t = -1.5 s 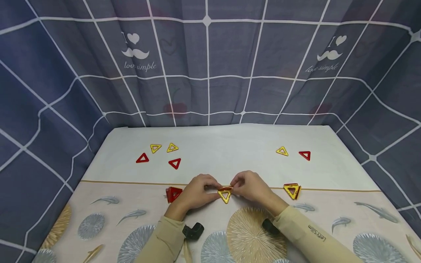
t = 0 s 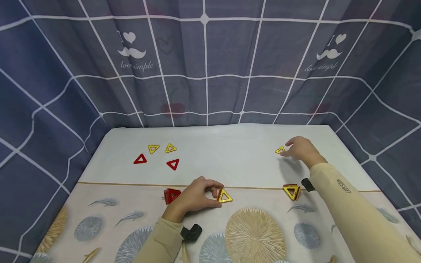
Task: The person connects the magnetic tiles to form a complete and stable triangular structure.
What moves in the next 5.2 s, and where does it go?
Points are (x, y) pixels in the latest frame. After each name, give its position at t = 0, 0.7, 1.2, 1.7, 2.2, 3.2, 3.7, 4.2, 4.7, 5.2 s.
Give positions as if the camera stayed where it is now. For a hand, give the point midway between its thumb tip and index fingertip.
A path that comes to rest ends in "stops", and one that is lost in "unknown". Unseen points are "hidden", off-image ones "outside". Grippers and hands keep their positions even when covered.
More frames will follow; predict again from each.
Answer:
yellow triangular magnetic tile: (281, 150) (280, 150) (280, 151) (280, 152) (282, 151) (236, 187) (232, 196) (230, 197) (230, 197) (231, 200)
right hand: (284, 152) (281, 151) (280, 154) (281, 155) (282, 155) (236, 189) (232, 197) (231, 198) (235, 202) (238, 198)

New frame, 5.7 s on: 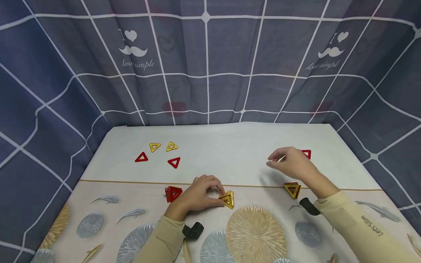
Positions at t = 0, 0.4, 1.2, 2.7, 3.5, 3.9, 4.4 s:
red triangular magnetic tile: (307, 153) (307, 153) (305, 153) (292, 147) (241, 184) (236, 193) (232, 193)
right hand: (269, 164) (302, 152) (311, 153) (287, 150) (235, 190) (229, 199) (227, 198)

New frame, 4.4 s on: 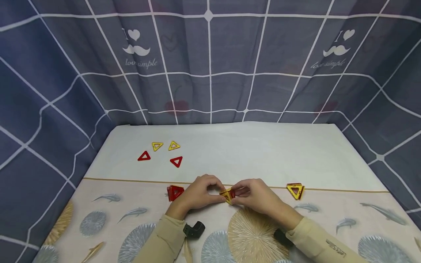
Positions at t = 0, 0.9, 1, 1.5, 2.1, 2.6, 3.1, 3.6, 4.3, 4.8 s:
joined yellow and red triangular tiles: (227, 196) (231, 193) (237, 189) (263, 168) (275, 162) stops
yellow triangular magnetic tile: (228, 196) (231, 193) (237, 189) (263, 168) (274, 162) stops
red triangular magnetic tile: (234, 193) (237, 192) (243, 187) (269, 166) (280, 162) stops
red triangular magnetic tile: (176, 161) (176, 161) (176, 161) (176, 161) (176, 161) (176, 161) (176, 161) (176, 161) (176, 161) (186, 159)
left hand: (224, 198) (226, 196) (225, 196) (225, 195) (225, 195) (225, 195) (212, 176) (179, 157) (176, 164) (186, 162)
right hand: (229, 198) (234, 197) (240, 192) (265, 171) (277, 163) (296, 181) (298, 191) stops

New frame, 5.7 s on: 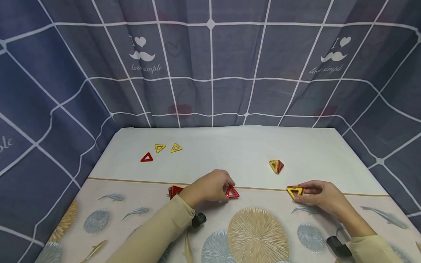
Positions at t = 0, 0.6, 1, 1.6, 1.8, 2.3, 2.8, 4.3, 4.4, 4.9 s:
red triangular magnetic tile: (147, 158) (147, 158) (147, 158) (147, 158) (147, 158) (147, 158) (148, 157) (155, 149) (161, 144) (217, 166)
left hand: (231, 196) (231, 197) (223, 185) (184, 154) (166, 143) (146, 149) (146, 158) (154, 148) (161, 143) (217, 168)
right hand: (299, 195) (298, 195) (299, 183) (249, 190) (239, 191) (232, 195) (232, 195) stops

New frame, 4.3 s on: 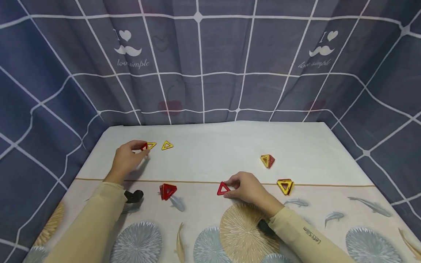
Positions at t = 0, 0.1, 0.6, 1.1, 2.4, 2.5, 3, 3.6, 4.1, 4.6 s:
red triangular magnetic tile: (144, 147) (150, 141) (207, 162) (215, 178) (220, 187) (220, 187) (219, 193) (217, 191) stops
left hand: (143, 146) (150, 141) (207, 164) (216, 181) (217, 190) (217, 190) (217, 189) (217, 194) (214, 186) (215, 187)

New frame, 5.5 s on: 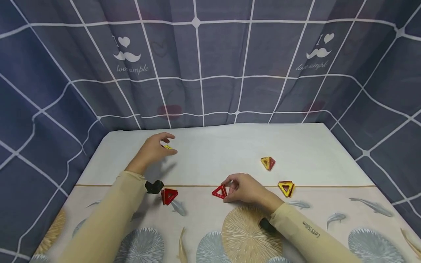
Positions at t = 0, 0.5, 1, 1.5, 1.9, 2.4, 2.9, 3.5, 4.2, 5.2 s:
yellow triangular magnetic tile: (168, 148) (168, 149) (167, 150) (170, 151) (186, 152) (206, 170) (213, 188) (215, 190) (215, 190) (218, 191)
left hand: (174, 146) (166, 148) (164, 154) (168, 154) (185, 155) (207, 175) (213, 192) (214, 195) (211, 191) (159, 144)

